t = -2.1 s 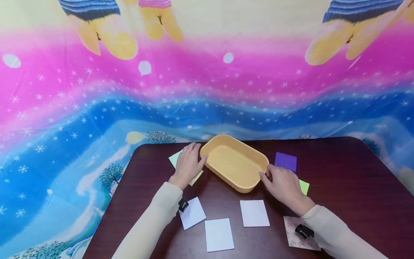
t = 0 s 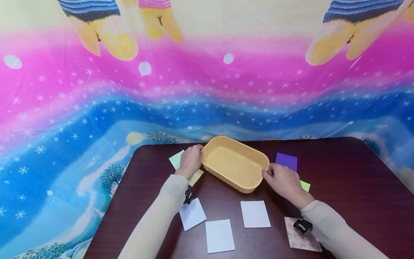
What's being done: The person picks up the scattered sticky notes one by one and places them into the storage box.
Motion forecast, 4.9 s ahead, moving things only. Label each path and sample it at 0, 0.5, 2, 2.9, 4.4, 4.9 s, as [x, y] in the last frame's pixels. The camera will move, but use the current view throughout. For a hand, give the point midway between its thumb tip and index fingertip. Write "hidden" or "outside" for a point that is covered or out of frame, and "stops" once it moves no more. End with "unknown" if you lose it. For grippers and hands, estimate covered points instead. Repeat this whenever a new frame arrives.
left hand: [205, 150] [203, 155] [202, 165] [204, 168] stops
right hand: [270, 175] [272, 172] [273, 165] [271, 162] stops

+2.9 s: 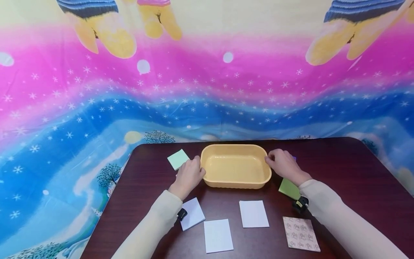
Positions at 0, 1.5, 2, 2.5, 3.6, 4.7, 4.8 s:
left hand: [202, 167] [202, 168] [205, 168] [205, 168] [207, 167] [212, 175] [213, 176]
right hand: [270, 161] [269, 160] [269, 160] [269, 159] [266, 161] [263, 175] [263, 176]

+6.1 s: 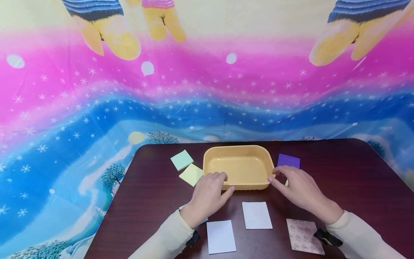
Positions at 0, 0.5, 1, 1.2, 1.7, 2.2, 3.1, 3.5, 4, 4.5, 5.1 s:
left hand: [232, 186] [238, 190] [242, 191] [244, 192] [248, 191] [254, 192] [262, 192] [264, 192] [268, 192] stops
right hand: [273, 177] [280, 173] [284, 171] [286, 169] [289, 167] [291, 164] [292, 160] [291, 158] [290, 161] stops

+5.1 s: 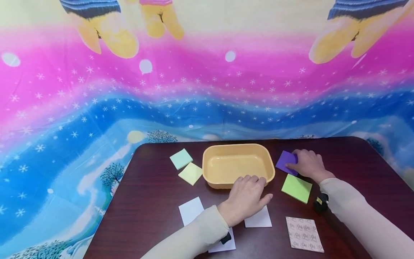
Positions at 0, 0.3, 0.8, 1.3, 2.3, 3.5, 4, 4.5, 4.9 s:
dark purple sticky note pad: [287, 163] [288, 163] [288, 163] [287, 162] [288, 158] [286, 152] [282, 153] [276, 155] [271, 158]
left hand: [269, 192] [271, 190] [272, 191] [272, 191] [275, 182] [270, 176] [266, 173] [262, 172] [259, 171]
right hand: [293, 160] [294, 158] [294, 157] [292, 155] [292, 153] [291, 147] [288, 147] [281, 149] [276, 154]

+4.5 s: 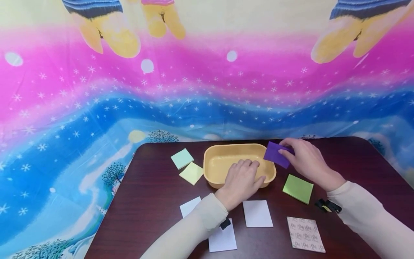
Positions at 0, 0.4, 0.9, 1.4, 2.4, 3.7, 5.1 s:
dark purple sticky note pad: [278, 155] [272, 158] [268, 161] [265, 161] [258, 165] [254, 170] [251, 174]
left hand: [263, 172] [260, 171] [252, 169] [247, 167] [243, 167] stops
right hand: [282, 149] [277, 154] [272, 156] [269, 156] [261, 159] [255, 165] [250, 165]

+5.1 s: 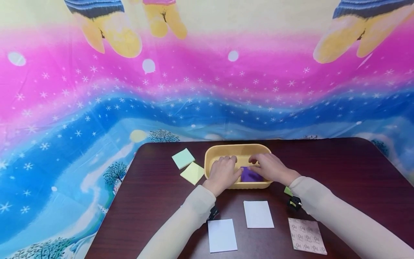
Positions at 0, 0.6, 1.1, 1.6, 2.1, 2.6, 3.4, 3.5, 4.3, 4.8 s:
left hand: [241, 167] [240, 166] [240, 165] [240, 165] [239, 166] [238, 167] [232, 165] [231, 165] [225, 164] [220, 164]
right hand: [252, 166] [250, 165] [249, 165] [248, 166] [247, 167] [245, 168] [241, 170] [241, 170] [237, 170] [233, 173]

